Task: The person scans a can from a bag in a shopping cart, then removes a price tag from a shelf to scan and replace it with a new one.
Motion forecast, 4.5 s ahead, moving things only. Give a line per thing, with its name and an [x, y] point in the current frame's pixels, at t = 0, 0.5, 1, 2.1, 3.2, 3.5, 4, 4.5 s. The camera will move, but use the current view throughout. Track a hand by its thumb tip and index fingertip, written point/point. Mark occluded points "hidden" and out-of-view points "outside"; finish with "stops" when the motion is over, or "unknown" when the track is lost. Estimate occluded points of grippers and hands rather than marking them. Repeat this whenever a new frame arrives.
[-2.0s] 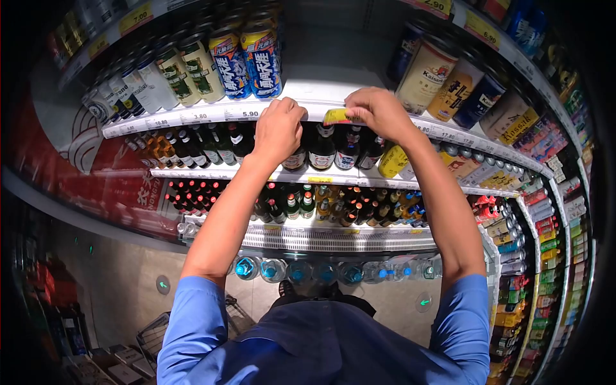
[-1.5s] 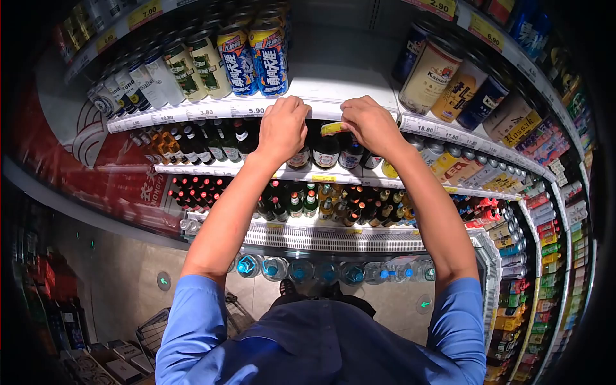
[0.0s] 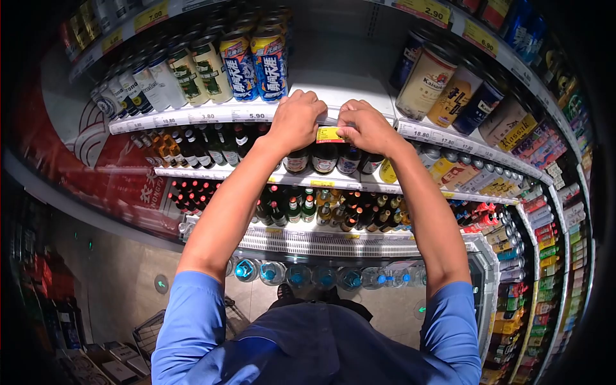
yellow price tag: [332, 135] [335, 135] [337, 111] [327, 104] [329, 103] [328, 107] [326, 113] [328, 114]
left hand: [313, 120]/[320, 114] [307, 114]/[311, 109] [306, 116]/[310, 111] [300, 127]/[311, 113] stops
right hand: [341, 132]/[346, 127] [343, 133]/[348, 127] [347, 111]/[351, 109] [334, 104]/[338, 101] [337, 102]/[341, 102] [336, 105]/[339, 100] [340, 112]/[344, 107] [346, 115]/[341, 111]

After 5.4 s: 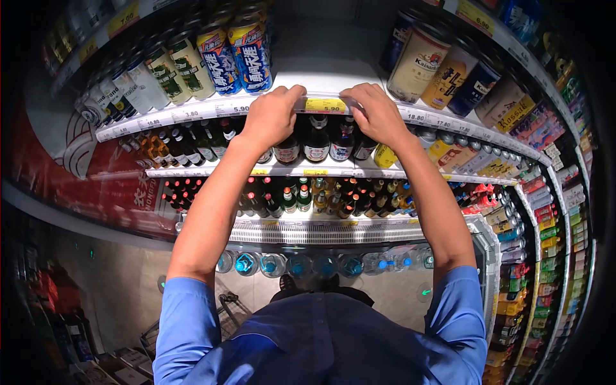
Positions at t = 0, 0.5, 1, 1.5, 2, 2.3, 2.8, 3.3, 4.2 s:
right hand: [356, 109]/[348, 99] [352, 109]/[345, 100] [349, 102]/[340, 93] [333, 101]/[322, 96] [329, 100]/[318, 95] [327, 100]/[318, 96] [329, 101]/[319, 98] [326, 100]/[317, 97] [328, 96]/[319, 94]

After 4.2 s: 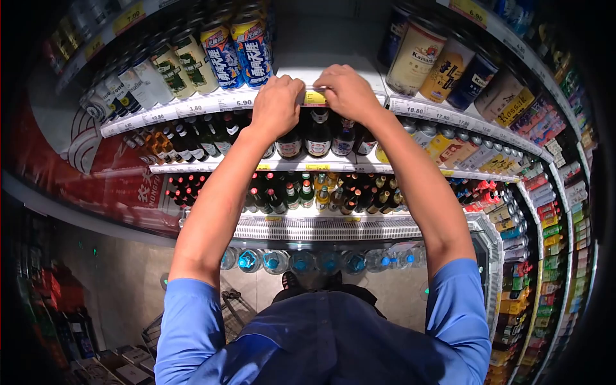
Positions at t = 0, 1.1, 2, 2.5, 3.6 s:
left hand: [292, 100]/[299, 91] [300, 101]/[305, 95] [292, 132]/[301, 100] [280, 227]/[273, 195] [256, 294]/[241, 278]
right hand: [328, 89]/[319, 87] [366, 106]/[353, 89] [352, 121]/[341, 92] [352, 85]/[369, 55] [370, 140]/[374, 120]

